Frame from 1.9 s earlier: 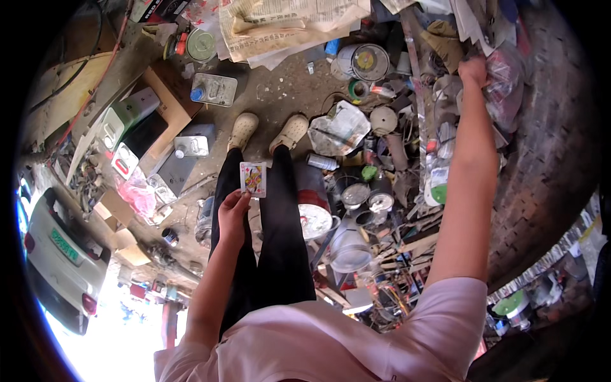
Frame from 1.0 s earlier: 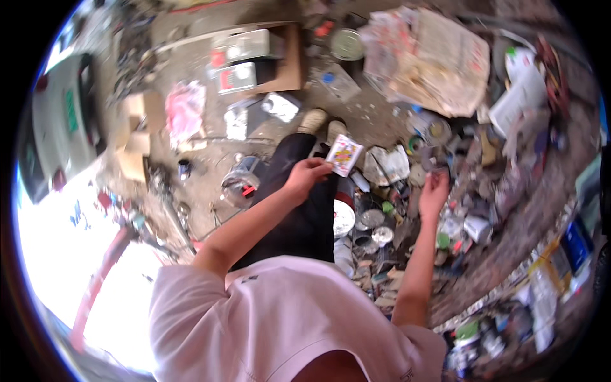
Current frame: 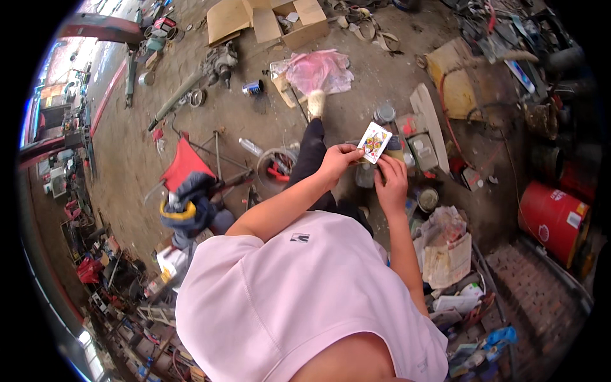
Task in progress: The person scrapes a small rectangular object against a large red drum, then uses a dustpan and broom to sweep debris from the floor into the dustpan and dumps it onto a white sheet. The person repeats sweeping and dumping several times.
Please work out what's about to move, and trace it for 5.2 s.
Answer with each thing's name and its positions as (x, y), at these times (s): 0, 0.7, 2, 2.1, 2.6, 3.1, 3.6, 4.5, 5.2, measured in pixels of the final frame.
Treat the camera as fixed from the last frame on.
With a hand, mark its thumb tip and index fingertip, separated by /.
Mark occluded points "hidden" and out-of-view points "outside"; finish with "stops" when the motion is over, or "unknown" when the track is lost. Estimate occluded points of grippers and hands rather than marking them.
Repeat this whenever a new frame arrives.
playing card: (374, 142) (348, 26) (498, 11) (505, 11) (533, 38) (559, 68) (554, 106) (552, 146) (558, 155)
flat gray and yellow scraper: (390, 148) (346, 25) outside outside outside hidden (566, 53) (573, 93) (579, 118)
left hand: (362, 153)/(363, 155) (333, 30)/(334, 32) outside outside outside unknown
right hand: (381, 171)/(382, 160) (350, 27)/(352, 30) (497, 9)/(496, 12) (504, 9)/(503, 12) (533, 36)/(532, 40) (559, 65)/(558, 69) (554, 105)/(551, 105) (552, 145)/(551, 143) (559, 153)/(557, 154)

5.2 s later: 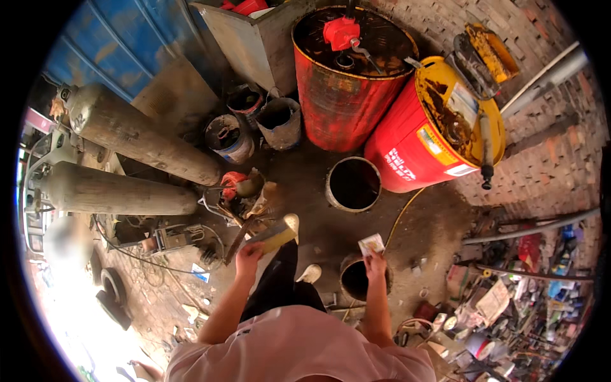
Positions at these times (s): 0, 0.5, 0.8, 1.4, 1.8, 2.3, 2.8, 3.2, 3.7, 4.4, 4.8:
playing card: (371, 245) (323, 157) (326, 121) (387, 55) (397, 57) (391, 55) (387, 57) (378, 50) (374, 49) (367, 47) (369, 43)
flat gray and yellow scraper: (272, 237) (296, 172) (295, 125) (290, 65) (325, 32) (334, 30) (340, 32) (347, 34) (348, 28) (339, 34) (342, 37)
left hand: (260, 251)/(261, 244) (288, 177)/(288, 172) (291, 133)/(276, 114) (274, 68)/(271, 65) (318, 31)/(317, 29) (324, 27)/(324, 26) (329, 27)/(329, 27) (336, 28)/(338, 27) (334, 23)/(337, 22) (328, 26)/(332, 26) (329, 32)/(330, 31)
right hand: (370, 248)/(372, 247) (326, 163)/(325, 163) (330, 126)/(330, 128) (387, 58)/(386, 58) (399, 59)/(399, 62) (395, 58)/(397, 60) (388, 61)/(391, 62) (382, 50)/(385, 53) (376, 51)/(378, 54) (372, 48)/(372, 50) (374, 46)/(375, 48)

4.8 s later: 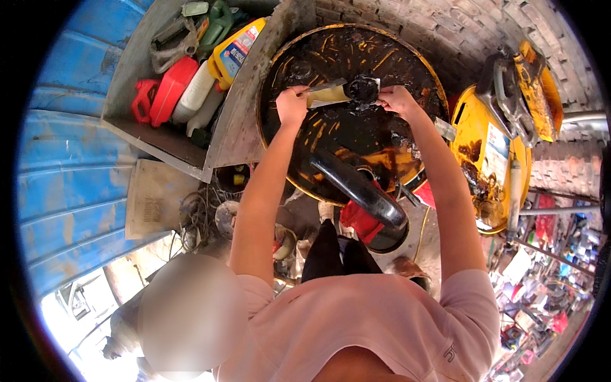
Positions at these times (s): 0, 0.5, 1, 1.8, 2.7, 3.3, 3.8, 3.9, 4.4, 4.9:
playing card: (368, 91) (354, 90) (348, 78) hidden (278, 264) (278, 266) (282, 271) stops
flat gray and yellow scraper: (327, 94) (337, 95) (323, 83) (235, 279) (285, 278) stops
left hand: (306, 93)/(306, 88) (322, 98)/(322, 93) (313, 94)/(310, 89) (222, 282)/(223, 279) (292, 279)/(290, 280) (288, 277)/(289, 277) (288, 280)/(289, 279) stops
right hand: (378, 96)/(378, 95) (357, 83)/(362, 91) (349, 70)/(355, 76) (230, 254)/(233, 253) (281, 263)/(283, 261) (279, 266)/(279, 263) (283, 265)/(281, 266) (284, 264)/(282, 265) (284, 265)/(282, 266) (284, 261)/(284, 261)

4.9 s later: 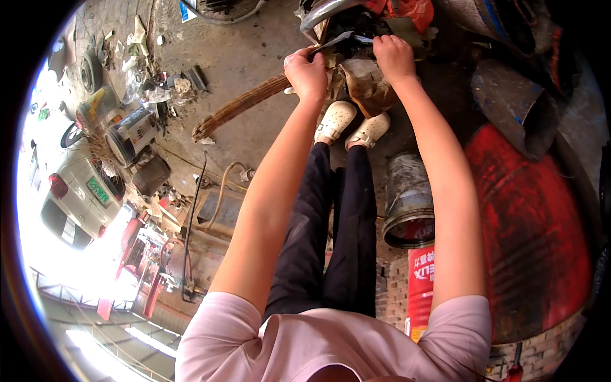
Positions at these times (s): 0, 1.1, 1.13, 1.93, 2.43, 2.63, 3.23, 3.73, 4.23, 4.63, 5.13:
playing card: (363, 39) (555, 323) hidden (529, 324) (544, 269) (549, 275) (550, 278) (552, 298) (536, 293) (544, 287) (560, 322)
flat gray and yellow scraper: (330, 44) (530, 174) (557, 209) (576, 289) (571, 285) (568, 288) (570, 283) (567, 286) (565, 284) (563, 286) hidden
left hand: (318, 54)/(315, 49) (488, 193)/(506, 162) (520, 229)/(539, 201) (583, 287)/(584, 283) (581, 282)/(580, 279) (579, 285)/(578, 281) (580, 280)/(579, 277) (578, 282)/(577, 281) (577, 279)/(576, 277) (573, 281)/(572, 280) unknown
right hand: (380, 45)/(381, 46) (531, 336)/(534, 325) (529, 360)/(533, 351) (526, 327)/(526, 323) (534, 278)/(534, 278) (542, 284)/(542, 282) (544, 286)/(546, 281) (547, 304)/(550, 303) (531, 299)/(530, 296) (539, 293)/(538, 289) (556, 326)/(556, 323)

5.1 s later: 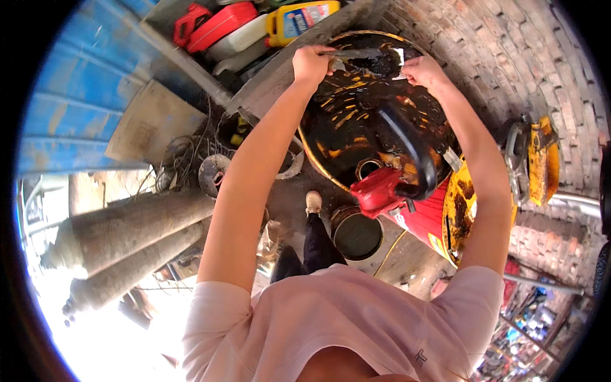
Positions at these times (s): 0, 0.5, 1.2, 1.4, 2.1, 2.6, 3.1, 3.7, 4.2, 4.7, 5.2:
playing card: (393, 63) (262, 87) (246, 236) (243, 234) (241, 234) (242, 238) (205, 206) (454, 78) (403, 118) (376, 105) (382, 91)
flat gray and yellow scraper: (350, 58) (277, 173) (235, 255) (235, 251) (236, 246) (241, 252) (223, 212) (320, 90) (331, 88) (344, 90) (357, 80)
left hand: (329, 57)/(332, 52) (153, 138)/(159, 132) (233, 264)/(231, 261) (237, 258)/(234, 257) (238, 251)/(236, 251) (243, 260)/(242, 259) (222, 222)/(220, 213) (300, 87)/(301, 84) (309, 82)/(314, 79) (323, 83)/(330, 80) (336, 73)/(344, 69)
right hand: (400, 69)/(402, 69) (258, 78)/(260, 79) (248, 233)/(249, 231) (246, 235)/(248, 234) (245, 234)/(247, 234) (246, 241)/(247, 243) (222, 216)/(222, 214) (455, 100)/(457, 106) (405, 124)/(406, 128) (382, 111)/(385, 113) (388, 97)/(387, 98)

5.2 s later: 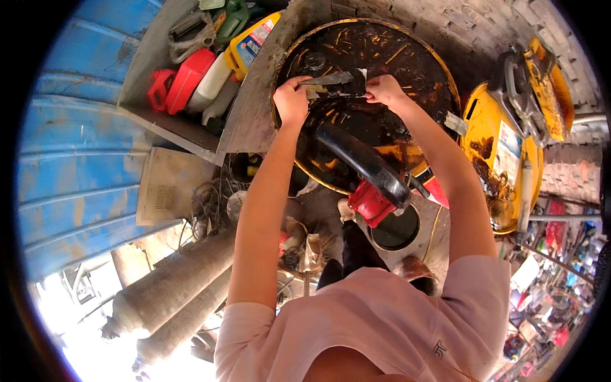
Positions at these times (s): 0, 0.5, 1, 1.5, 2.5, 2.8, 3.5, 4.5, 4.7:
playing card: (358, 82) (300, 170) (251, 252) (289, 254) (288, 256) (292, 253) (234, 260) (406, 55) (383, 49)
flat gray and yellow scraper: (326, 84) (268, 205) (233, 300) (286, 271) (288, 270) (288, 270) (238, 267) (299, 117) (299, 117)
left hand: (303, 86)/(309, 79) (167, 120)/(173, 112) (230, 303)/(225, 300) (291, 274)/(287, 273) (292, 274)/(288, 273) (291, 276)/(288, 274) (242, 271)/(238, 263) (281, 124)/(284, 120) (280, 125)/(281, 120)
right hand: (365, 86)/(365, 87) (288, 38)/(294, 46) (253, 248)/(254, 246) (293, 255)/(295, 253) (293, 256)/(295, 255) (296, 254)/(298, 254) (248, 262)/(252, 262) (411, 57)/(410, 60) (392, 59)/(392, 60)

